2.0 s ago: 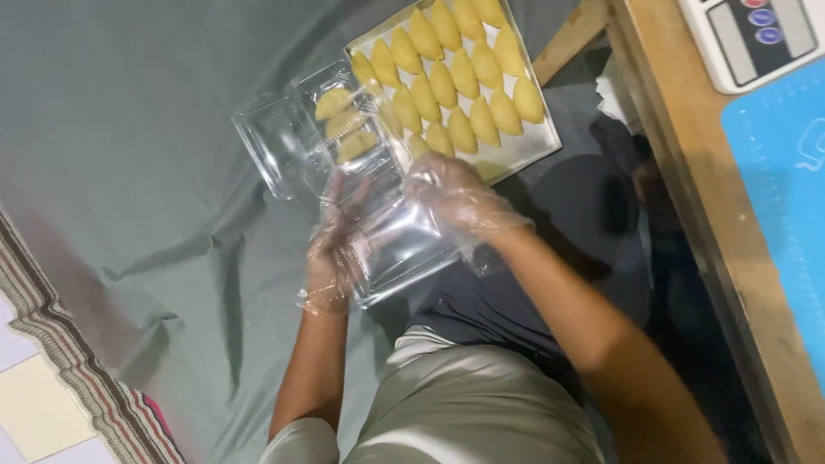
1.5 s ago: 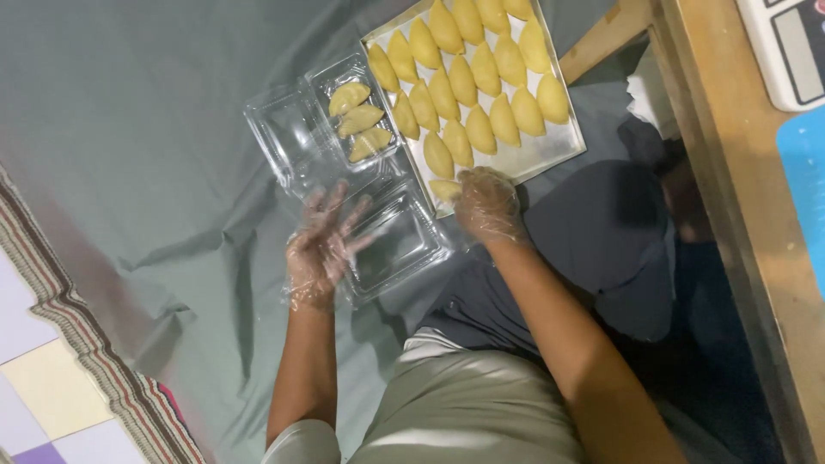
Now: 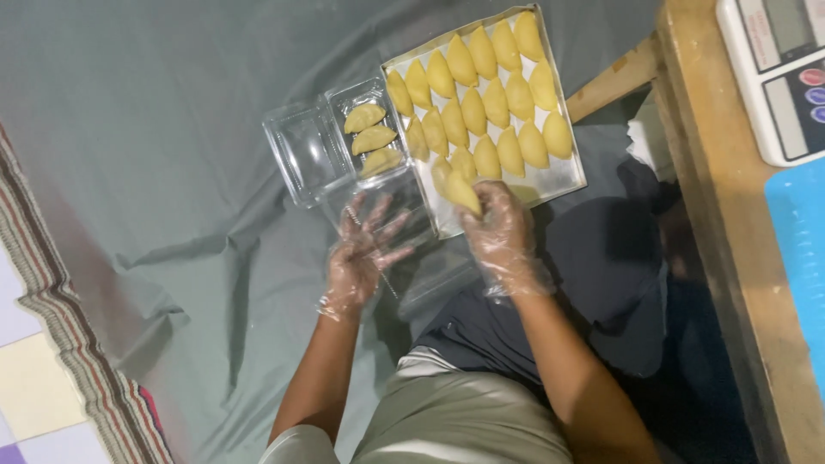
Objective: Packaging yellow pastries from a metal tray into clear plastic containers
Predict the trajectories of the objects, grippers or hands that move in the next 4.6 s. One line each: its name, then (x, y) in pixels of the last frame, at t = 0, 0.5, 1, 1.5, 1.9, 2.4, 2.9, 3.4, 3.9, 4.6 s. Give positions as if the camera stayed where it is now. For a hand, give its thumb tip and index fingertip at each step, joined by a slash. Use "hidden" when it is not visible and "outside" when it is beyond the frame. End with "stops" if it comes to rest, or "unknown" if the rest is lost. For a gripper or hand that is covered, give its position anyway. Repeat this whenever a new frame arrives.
clear plastic clamshell container: (406, 232) (467, 231) (469, 238) (469, 242) (453, 237) (401, 231) (379, 224) (372, 230) (368, 234) (406, 220)
yellow crescent pastry: (462, 193) (461, 172) (463, 170) (465, 171) (460, 171) (404, 172) (375, 169) (375, 175) (372, 179) (405, 164)
yellow crescent pastry: (442, 175) (442, 175) (442, 175) (442, 175) (442, 175) (442, 175) (442, 175) (438, 170) (436, 173) (468, 142)
left hand: (363, 245)/(358, 193) (412, 246)/(400, 189) (416, 247)/(408, 195) (415, 246)/(410, 198) (408, 240)/(406, 194) (348, 249)/(349, 195) (327, 245)/(328, 194) (324, 249)/(324, 198) (320, 252)/(320, 202) (351, 236)/(350, 182)
right hand: (460, 210)/(469, 193) (457, 187)/(471, 168) (455, 179)/(484, 161) (466, 185)/(479, 171) (491, 180)/(495, 171) (520, 166)/(519, 171) (443, 182)/(455, 170) (436, 186)/(450, 178) (430, 183)/(445, 179) (465, 162)/(483, 141)

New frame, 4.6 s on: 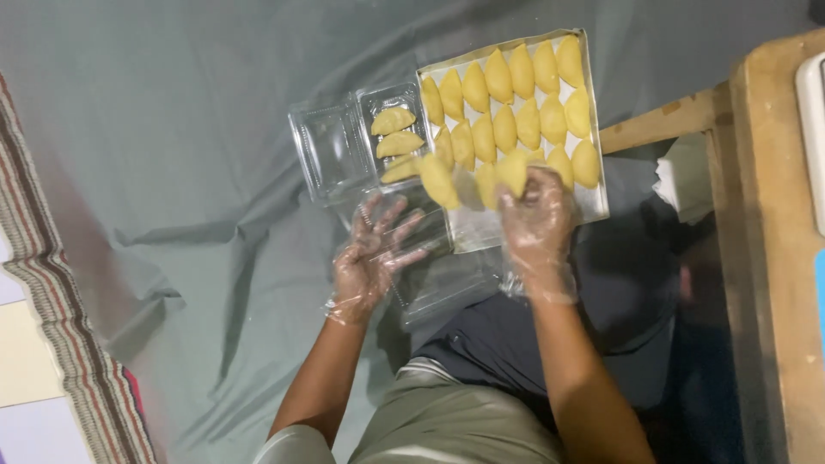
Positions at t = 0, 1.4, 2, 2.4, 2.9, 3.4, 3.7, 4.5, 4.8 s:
clear plastic clamshell container: (432, 238) (391, 232) (397, 234) (399, 235) (401, 236) (468, 228) (489, 224) (449, 251) (444, 264)
yellow crescent pastry: (438, 182) (402, 177) (408, 181) (412, 182) (413, 182) (482, 162) (516, 175) (472, 206) (476, 250)
yellow crescent pastry: (513, 173) (376, 192) (383, 193) (387, 194) (387, 191) (444, 173) (478, 177) (435, 217) (441, 256)
yellow crescent pastry: (486, 184) (486, 184) (486, 184) (485, 179) (492, 181) (469, 176) (434, 191) (405, 223) (407, 254)
left hand: (375, 250)/(378, 193) (339, 257)/(342, 197) (349, 253)/(352, 200) (351, 251)/(354, 200) (353, 248)/(353, 200) (395, 209)/(413, 171) (424, 207)/(431, 186) (385, 238)/(420, 218) (390, 271)/(411, 260)
right hand: (500, 188)/(523, 170) (526, 192)/(530, 193) (482, 194)/(495, 187) (480, 190)/(492, 188) (488, 191)/(496, 192) (457, 202)/(476, 179) (427, 210)/(445, 197) (585, 213)/(580, 200) (466, 300)/(509, 214)

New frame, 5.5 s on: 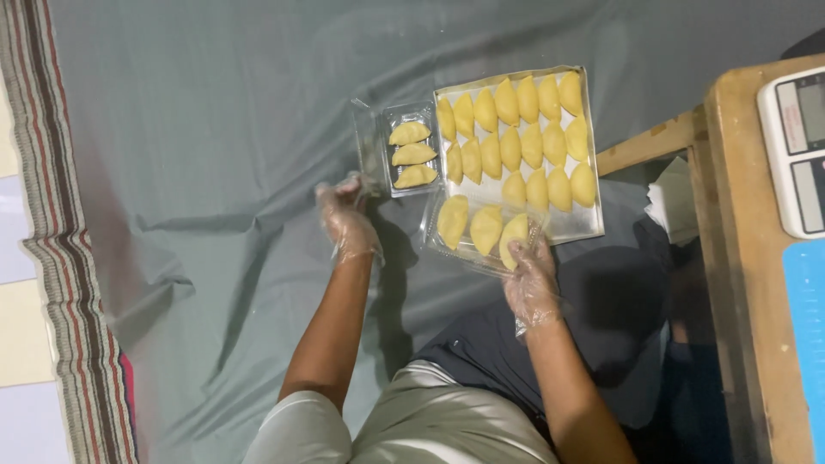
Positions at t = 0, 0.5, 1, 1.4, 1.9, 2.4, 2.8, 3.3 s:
clear clamshell container with three pastries: (400, 151) (408, 151) (380, 212) (379, 217) (384, 210) stops
clear plastic clamshell container: (485, 232) (497, 233) (421, 210) (397, 224) (396, 225) (388, 224) (392, 227) (381, 212)
yellow crescent pastry: (514, 240) (524, 242) (444, 228) (418, 242) (409, 249) (416, 222) (386, 252) (393, 236)
yellow crescent pastry: (486, 229) (500, 228) (423, 210) (398, 223) (398, 226) (393, 224) (391, 224) (382, 212)
yellow crescent pastry: (452, 220) (468, 216) (404, 192) (379, 205) (380, 204) (368, 228) (398, 201) (372, 190)
left hand: (324, 184)/(352, 184) (410, 167)/(377, 160) (402, 231)/(376, 223) (385, 224)/(375, 216) (367, 221)/(319, 194) (374, 236)/(351, 248) (381, 253)/(348, 254) (385, 251)/(391, 253)
right hand: (511, 239)/(525, 219) (520, 237)/(538, 220) (431, 220)/(480, 212) (422, 235)/(450, 219) (421, 246)/(437, 233) (428, 244)/(442, 237) (408, 243)/(417, 218) (421, 242)/(424, 218)

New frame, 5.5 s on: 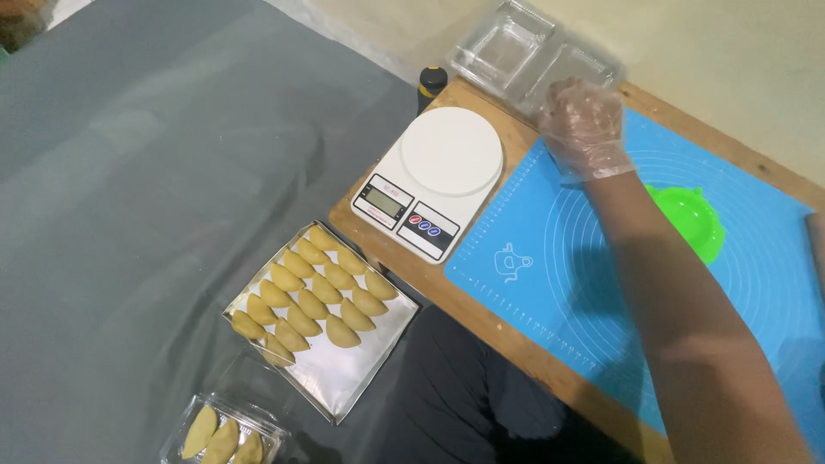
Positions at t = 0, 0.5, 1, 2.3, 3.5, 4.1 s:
clear plastic clamshell container: (539, 64) (544, 85) (307, 425) (286, 437) (304, 396) (298, 397)
yellow crescent pastry: (342, 331) (342, 331) (342, 331) (335, 329) (290, 346) (283, 349)
right hand: (556, 100)/(561, 105) outside/(676, 2) outside (337, 338)/(344, 324) (291, 354)/(292, 339) (321, 332)/(318, 328)

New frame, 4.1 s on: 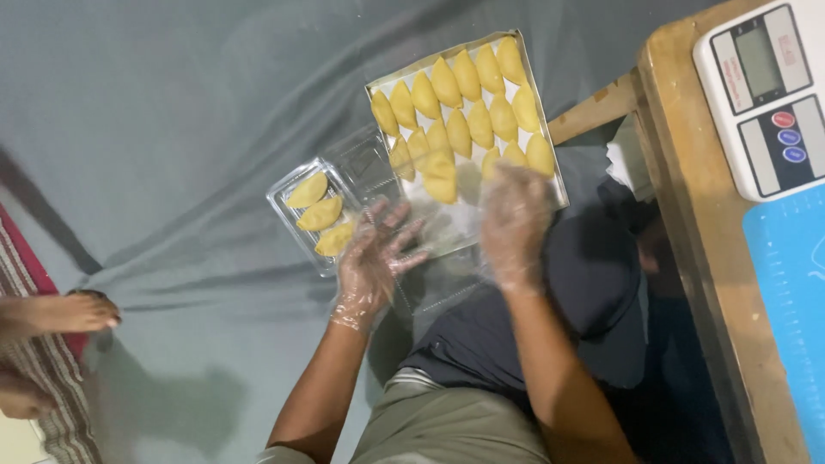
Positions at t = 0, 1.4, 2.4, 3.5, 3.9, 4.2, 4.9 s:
clear plastic clamshell container: (432, 235) (413, 242) (412, 242) (421, 239) (439, 233) (443, 239) (447, 243)
yellow crescent pastry: (440, 178) (410, 180) (406, 178) (409, 179) (428, 173) (444, 176) (444, 177)
yellow crescent pastry: (491, 164) (487, 167) (485, 168) (502, 164) (442, 182) (412, 192) (422, 192)
left hand: (373, 231)/(384, 200) (353, 245)/(359, 202) (350, 247)/(355, 207) (353, 244)/(359, 201) (375, 244)/(375, 193) (384, 250)/(384, 196) (385, 248)/(387, 198)
right hand: (493, 185)/(492, 179) (485, 174)/(502, 174) (481, 179)/(489, 175) (492, 172)/(505, 169) (434, 200)/(450, 188) (401, 211)/(420, 198) (416, 210)/(431, 189)

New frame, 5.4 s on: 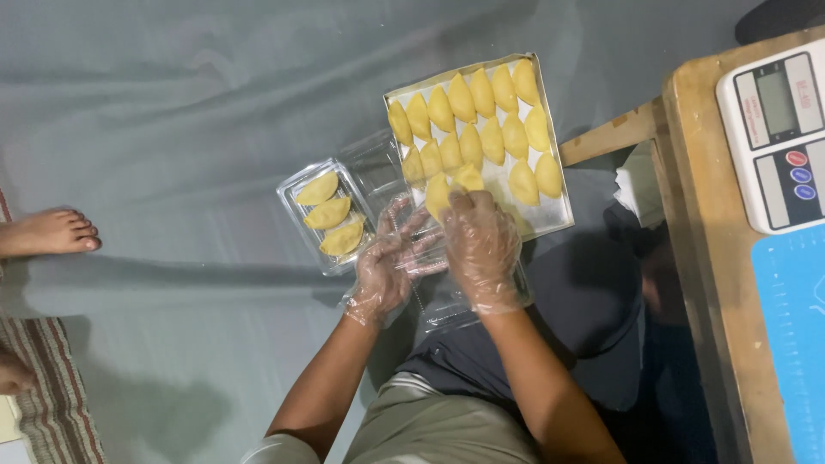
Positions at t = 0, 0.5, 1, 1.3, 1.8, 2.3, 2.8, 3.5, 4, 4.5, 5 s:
clear plastic clamshell container: (460, 251) (441, 249) (445, 246) (445, 248) (448, 246) (458, 240) (467, 242) (466, 249) (449, 259) (470, 266) (471, 270)
yellow crescent pastry: (468, 180) (449, 196) (449, 192) (452, 195) (456, 193) (461, 183) (486, 184) (481, 183) (459, 198) (486, 195) (488, 197)
yellow crescent pastry: (438, 196) (423, 208) (423, 205) (427, 207) (428, 205) (435, 197) (457, 191) (451, 189) (432, 209) (457, 210) (457, 213)
yellow crescent pastry: (523, 183) (523, 183) (519, 172) (518, 174) (519, 176) (531, 173) (404, 221) (409, 219) (392, 231) (424, 240) (422, 248)
left hand: (399, 246)/(404, 201) (369, 248)/(380, 200) (370, 245)/(383, 201) (375, 246)/(388, 201) (376, 244)/(390, 197) (390, 240)/(398, 189) (411, 241)/(414, 187) (405, 231)/(419, 211) (385, 230)/(387, 224) (413, 256)/(419, 207) (418, 261)/(419, 205)
right hand: (447, 208)/(453, 194) (528, 186)/(531, 181) (518, 189)/(528, 180) (517, 189)/(528, 182) (517, 187)/(526, 185) (524, 191)/(545, 180) (416, 232)/(424, 217) (423, 222)/(444, 205) (529, 221)/(542, 204) (457, 227)/(477, 208) (454, 224)/(471, 211)

